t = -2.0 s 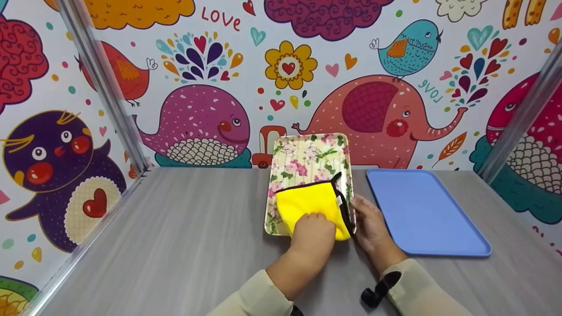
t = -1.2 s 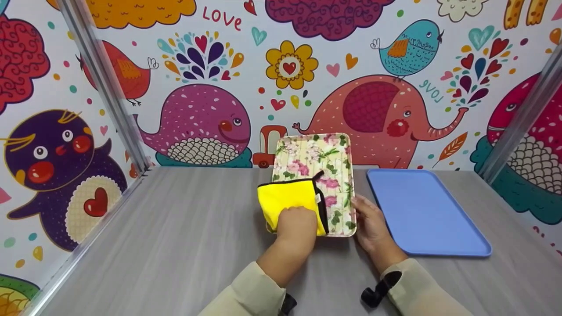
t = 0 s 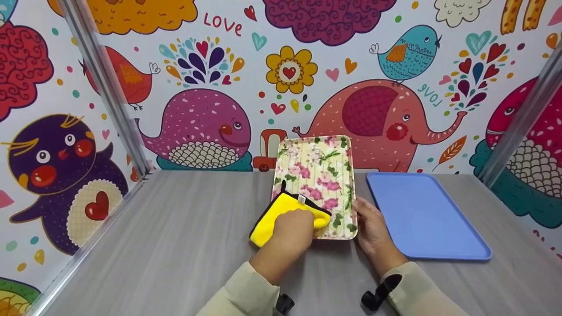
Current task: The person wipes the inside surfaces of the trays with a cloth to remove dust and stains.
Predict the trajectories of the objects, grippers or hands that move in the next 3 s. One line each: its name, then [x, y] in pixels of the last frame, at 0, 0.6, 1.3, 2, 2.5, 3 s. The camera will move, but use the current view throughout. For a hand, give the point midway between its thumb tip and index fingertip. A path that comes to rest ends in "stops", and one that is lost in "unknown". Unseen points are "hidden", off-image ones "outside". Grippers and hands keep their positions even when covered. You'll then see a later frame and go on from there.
floral tray: [313, 186] [307, 190] [285, 209] [277, 212] stops
yellow cloth with black trim: [287, 217] [298, 218] [274, 188] [270, 187] [273, 188] [277, 191]
left hand: [308, 233] [305, 219] [258, 182] [254, 184] [259, 186] [263, 188]
right hand: [351, 202] [343, 205] [321, 214] [312, 225] [313, 231] [360, 188]

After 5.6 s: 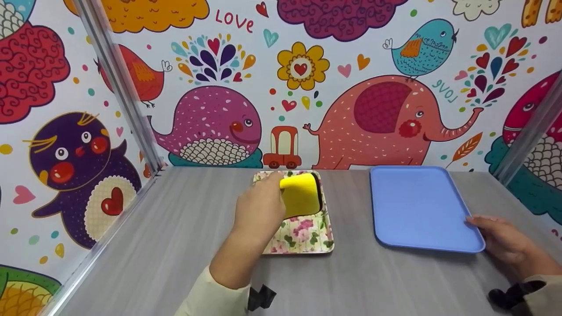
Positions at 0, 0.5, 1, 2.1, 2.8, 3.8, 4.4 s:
blue plastic tray: hidden hidden [373, 206] [370, 211] [368, 216] [359, 226] [359, 226]
yellow cloth with black trim: [297, 195] [296, 195] [292, 193] [317, 168] [314, 178] [342, 175] [350, 180]
left hand: [283, 190] [282, 191] [281, 188] [324, 174] [332, 184] [364, 185] [361, 200]

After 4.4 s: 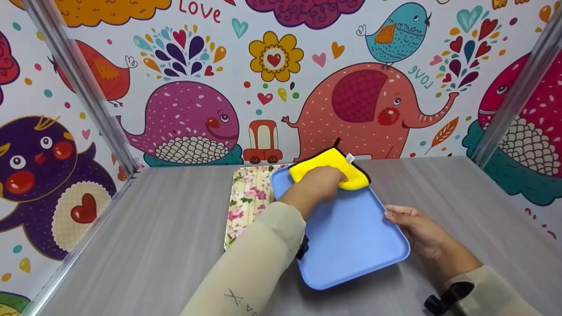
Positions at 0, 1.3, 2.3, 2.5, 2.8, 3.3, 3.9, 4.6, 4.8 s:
blue plastic tray: [339, 219] [346, 209] [345, 204] stops
yellow cloth with black trim: [329, 172] [295, 175] [298, 180] [303, 179] [314, 179] [328, 178] [342, 179] [348, 182] [346, 184]
left hand: [341, 192] [307, 195] [318, 192] [323, 193] [333, 192] [348, 189] [359, 194] [359, 204] [356, 206]

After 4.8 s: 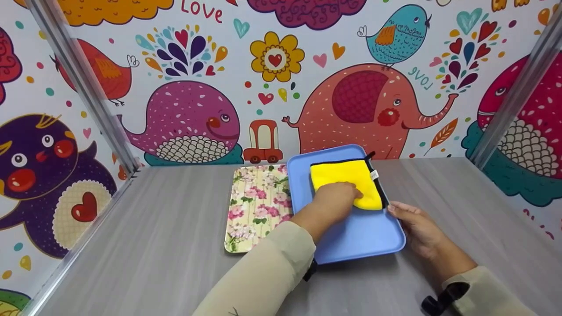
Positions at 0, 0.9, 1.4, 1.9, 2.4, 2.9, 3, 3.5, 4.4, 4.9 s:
blue plastic tray: [344, 203] [348, 199] [351, 197] [354, 192] stops
yellow cloth with black trim: [346, 184] [330, 184] [326, 184] [323, 185] [322, 184] [330, 185] [335, 185] [348, 187] [359, 194] [352, 196]
left hand: [356, 205] [340, 205] [335, 205] [335, 205] [338, 204] [347, 204] [350, 205] [365, 206] [375, 216] [364, 220]
right hand: [385, 209] [389, 207] [392, 206] stops

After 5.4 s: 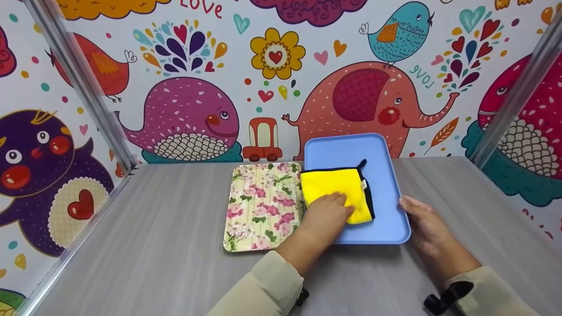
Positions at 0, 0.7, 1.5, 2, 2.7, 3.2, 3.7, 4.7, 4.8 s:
blue plastic tray: [354, 188] [354, 185] [350, 185] [348, 185] [348, 184] [350, 185] [356, 184] [363, 178] [363, 178]
yellow cloth with black trim: [336, 196] [323, 193] [330, 193] [350, 199] [362, 208] [355, 211] [339, 208] [326, 202] [328, 202]
left hand: [348, 217] [335, 218] [348, 217] [365, 225] [379, 236] [365, 236] [351, 231] [340, 229] [342, 229]
right hand: [395, 203] [397, 201] [394, 201] [392, 201] [393, 200] [393, 200] [401, 199] [407, 197] [407, 197]

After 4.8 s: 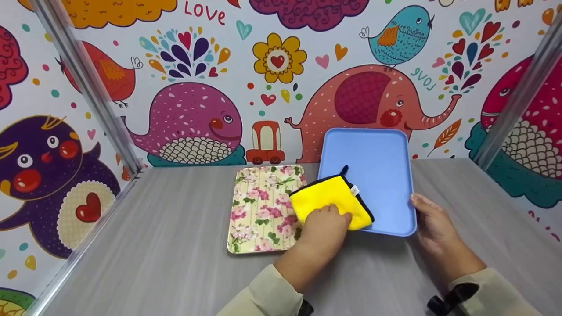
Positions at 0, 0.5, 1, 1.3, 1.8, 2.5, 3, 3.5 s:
blue plastic tray: [364, 180] [365, 179] [363, 178] [362, 179] [363, 193] [362, 199] stops
yellow cloth with black trim: [330, 204] [347, 207] [370, 214] [380, 221] [395, 227] [372, 217] [310, 204] hidden
left hand: [345, 231] [364, 232] [385, 238] [394, 244] [393, 228] [365, 217] [304, 208] unknown
right hand: [409, 199] [408, 198] [408, 198] [408, 200] [404, 200] [398, 208] [403, 211] unknown

